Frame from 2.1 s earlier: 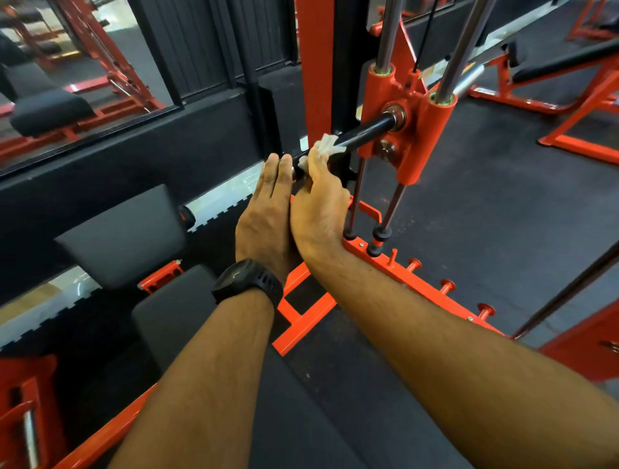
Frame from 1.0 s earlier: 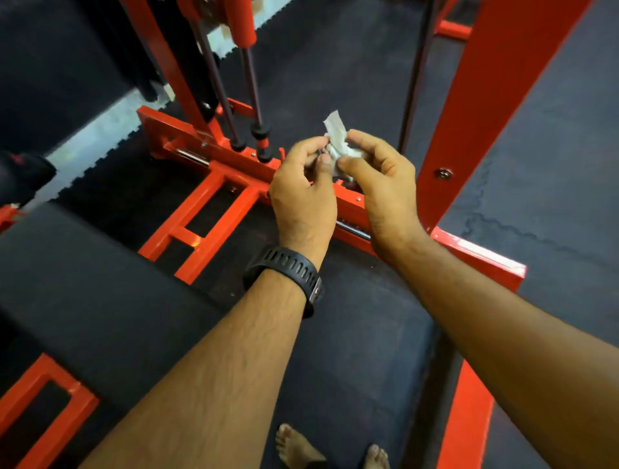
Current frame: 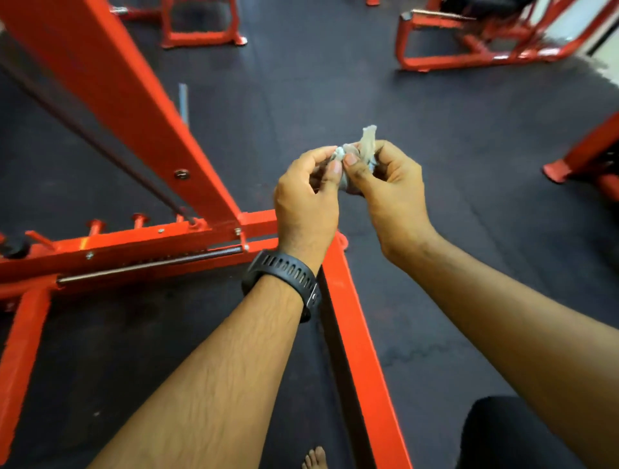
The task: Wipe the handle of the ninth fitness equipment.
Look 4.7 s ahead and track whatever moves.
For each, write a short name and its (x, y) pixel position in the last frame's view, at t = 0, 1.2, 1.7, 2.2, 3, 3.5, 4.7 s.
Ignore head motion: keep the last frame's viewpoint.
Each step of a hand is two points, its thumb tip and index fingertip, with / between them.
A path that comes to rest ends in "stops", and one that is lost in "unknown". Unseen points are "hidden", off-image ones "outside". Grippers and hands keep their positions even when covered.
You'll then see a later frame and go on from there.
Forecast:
crumpled white wipe: (356, 155) outside outside outside outside outside outside
left hand: (334, 164)/(336, 154) outside outside outside outside outside outside
right hand: (349, 159)/(346, 158) outside outside outside outside outside outside

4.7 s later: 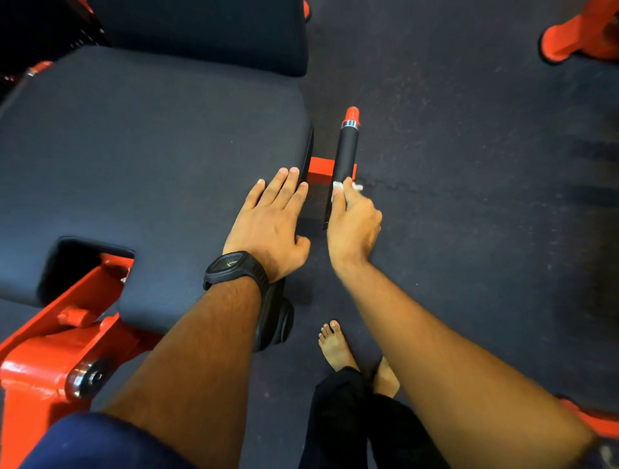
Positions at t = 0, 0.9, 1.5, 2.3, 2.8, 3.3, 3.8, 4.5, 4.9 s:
crumpled white wipe: (349, 187) (327, 193) (338, 180) (351, 151) (348, 123) (349, 153) (353, 184) (343, 186) (334, 171)
right hand: (341, 190)/(346, 181) (340, 198)/(320, 179) (334, 185)/(334, 182) (349, 146)/(349, 152) (356, 130)/(351, 125) (352, 155)/(343, 147) (351, 195)/(344, 188) (331, 216)/(326, 202) (327, 198)/(327, 199)

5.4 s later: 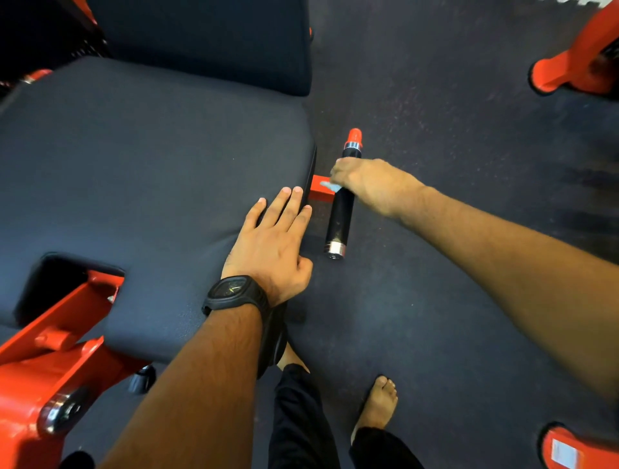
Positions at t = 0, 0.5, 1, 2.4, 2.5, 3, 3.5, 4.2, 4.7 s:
crumpled white wipe: (332, 186) (335, 165) (341, 155) (356, 205) (357, 200) (336, 212) (330, 195) (324, 200) (332, 174)
right hand: (351, 185)/(337, 183) (361, 172)/(339, 155) (363, 168)/(351, 173) (352, 208)/(345, 198) (355, 207)/(344, 199) (360, 238)/(332, 219) (359, 210)/(328, 197) (344, 201)/(327, 199) (347, 183)/(329, 176)

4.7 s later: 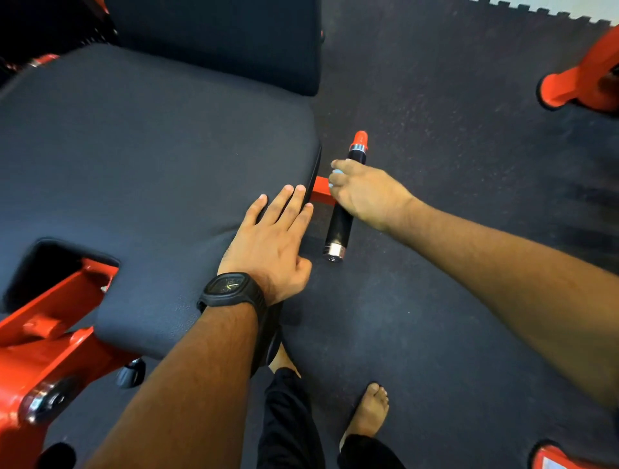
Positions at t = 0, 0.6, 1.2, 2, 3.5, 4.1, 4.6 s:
crumpled white wipe: (336, 175) (368, 166) (361, 196) (321, 226) (366, 171) (322, 200) (238, 193)
left hand: (299, 254)/(304, 202) (300, 254)/(304, 203) (299, 253)/(304, 201) (299, 255)/(304, 201) (300, 253)/(305, 201) (309, 231)/(317, 200) (218, 195)/(215, 170)
right hand: (351, 185)/(333, 177) (370, 183)/(364, 162) (358, 193)/(344, 189) (355, 232)/(323, 218) (361, 175)/(351, 192) (328, 221)/(322, 196) (230, 182)/(246, 188)

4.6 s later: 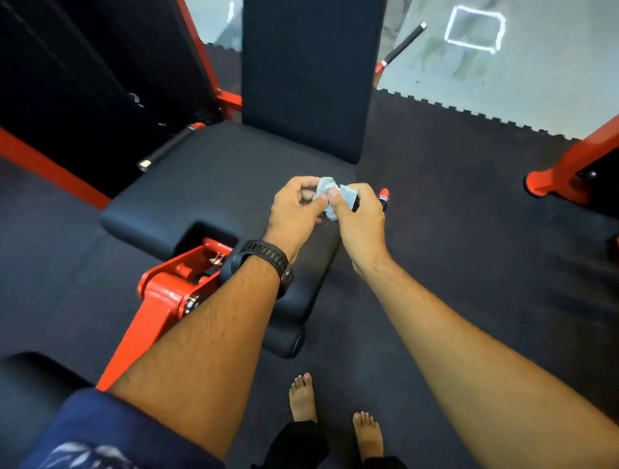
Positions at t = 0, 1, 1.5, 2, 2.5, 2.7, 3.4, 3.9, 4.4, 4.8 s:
crumpled white wipe: (334, 196) outside outside outside outside (41, 173) (135, 133) (175, 127) (166, 133) (167, 132)
left hand: (325, 196)/(324, 187) outside outside outside outside (23, 184)/(38, 159) (142, 136)/(162, 114) (163, 132)/(191, 121) stops
right hand: (333, 191)/(338, 195) outside outside outside outside (39, 174)/(42, 170) (129, 127)/(138, 130) (173, 138)/(180, 135) (163, 134)/(171, 133) (169, 130)/(176, 134)

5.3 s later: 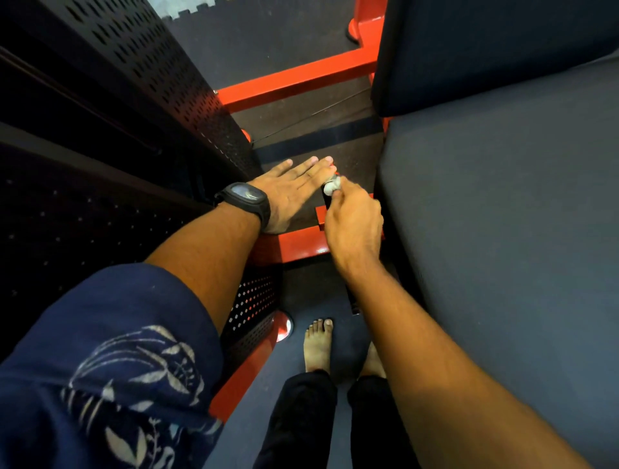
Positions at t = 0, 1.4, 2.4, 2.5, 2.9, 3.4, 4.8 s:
crumpled white wipe: (332, 186) (345, 195) (331, 220) (320, 203) (326, 205) (341, 217) (326, 244)
left hand: (280, 210)/(329, 163) (278, 211)/(329, 162) (281, 213)/(329, 164) (287, 213)/(327, 163) (298, 211)/(328, 163) (279, 215)/(327, 163) (291, 215)/(327, 163)
right hand: (347, 194)/(337, 189) (351, 198)/(341, 194) (331, 217)/(336, 208) (330, 210)/(333, 195) (334, 246)/(338, 236) (348, 213)/(344, 219) (342, 253)/(337, 234)

